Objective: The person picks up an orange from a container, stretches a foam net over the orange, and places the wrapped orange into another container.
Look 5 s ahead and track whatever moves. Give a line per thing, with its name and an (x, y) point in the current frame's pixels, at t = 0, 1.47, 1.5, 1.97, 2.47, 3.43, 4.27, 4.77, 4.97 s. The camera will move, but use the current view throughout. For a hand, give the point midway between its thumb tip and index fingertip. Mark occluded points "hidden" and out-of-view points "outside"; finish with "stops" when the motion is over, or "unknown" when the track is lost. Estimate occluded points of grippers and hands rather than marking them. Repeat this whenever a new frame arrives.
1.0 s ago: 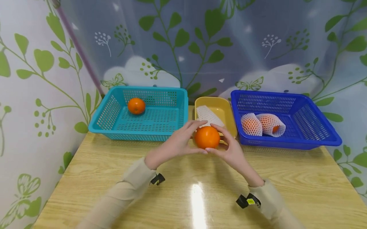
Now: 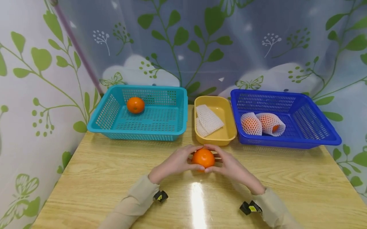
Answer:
white foam net: (209, 119) (207, 117) (207, 117) (207, 110) (211, 109) (218, 134) (218, 143) (206, 148) (205, 152)
left hand: (203, 155) (203, 156) (203, 155) (203, 153) (202, 134) (202, 129) (206, 137) (198, 138) (197, 142)
right hand: (204, 154) (214, 118) (214, 118) (214, 111) (215, 117) unknown

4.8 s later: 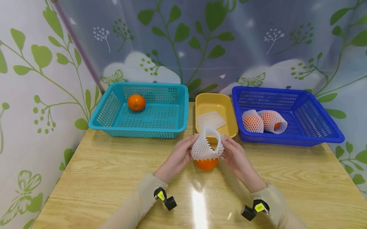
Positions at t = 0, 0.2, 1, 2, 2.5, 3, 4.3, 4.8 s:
orange: (206, 160) (206, 160) (206, 160) (205, 152) (205, 149) (205, 150) (215, 141) (255, 115)
white foam net: (206, 146) (206, 150) (206, 158) (205, 154) (205, 151) (205, 152) (215, 143) (255, 116)
left hand: (199, 136) (198, 140) (196, 147) (198, 136) (199, 141) (200, 143) (205, 133) (207, 138)
right hand: (218, 138) (217, 143) (215, 150) (212, 140) (217, 141) (214, 144) (216, 138) (253, 112)

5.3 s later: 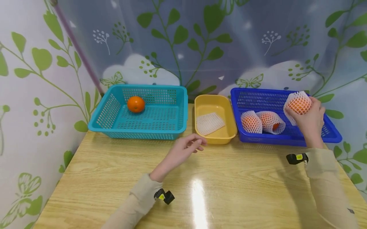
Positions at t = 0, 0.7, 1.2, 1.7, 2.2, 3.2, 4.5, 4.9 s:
orange: (299, 106) (290, 122) (292, 123) (299, 125) stops
orange: (136, 105) (136, 105) (136, 105) (136, 105) (138, 105) (154, 96) (205, 128) (205, 145)
white foam net: (298, 106) (290, 122) (292, 123) (299, 125) stops
left hand: (203, 140) (188, 131) (155, 96) (140, 84) (142, 99) (160, 96) (206, 128) (206, 143)
right hand: (293, 103) (287, 121) (287, 112) (262, 110) (234, 126) (207, 133) (208, 126) (207, 143)

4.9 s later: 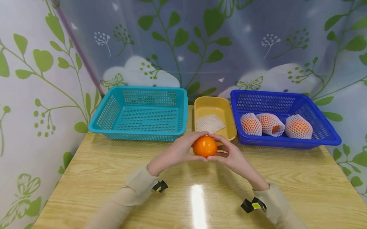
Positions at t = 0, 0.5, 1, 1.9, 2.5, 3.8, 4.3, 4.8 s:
orange: (205, 147) (203, 160) (202, 162) (206, 164) stops
white foam net: (210, 124) (210, 124) (210, 124) (203, 125) (208, 114) (209, 124) (211, 140) (209, 143)
left hand: (206, 145) (206, 158) (204, 158) (205, 160) (204, 159) (195, 127) (203, 132) (205, 138)
right hand: (207, 145) (205, 157) (207, 149) (205, 131) (212, 116) (214, 126) (210, 134) (208, 137)

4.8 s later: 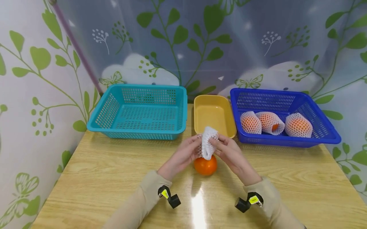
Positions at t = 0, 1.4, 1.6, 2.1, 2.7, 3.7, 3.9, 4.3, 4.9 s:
orange: (205, 163) (205, 163) (205, 163) (203, 167) (206, 159) (206, 156) (206, 158) (204, 153) (205, 144)
white foam net: (208, 142) (205, 161) (205, 162) (203, 166) (206, 158) (207, 156) (206, 157) (204, 154) (206, 144)
left hand: (205, 136) (196, 150) (195, 150) (195, 153) (198, 141) (202, 139) (204, 140) (200, 139) (195, 133)
right hand: (208, 136) (214, 151) (214, 152) (211, 155) (212, 149) (215, 138) (213, 138) (213, 136) (205, 140)

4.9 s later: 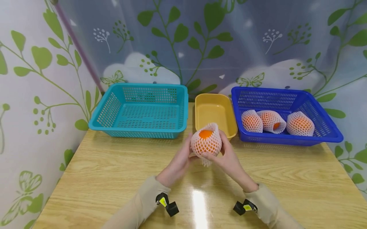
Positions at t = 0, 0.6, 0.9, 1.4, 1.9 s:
orange: (206, 142) (201, 146) (200, 147) (240, 118) hidden
white foam net: (206, 143) (201, 145) (201, 146) (241, 118) hidden
right hand: (206, 139) (200, 142) (199, 143) (237, 116) unknown

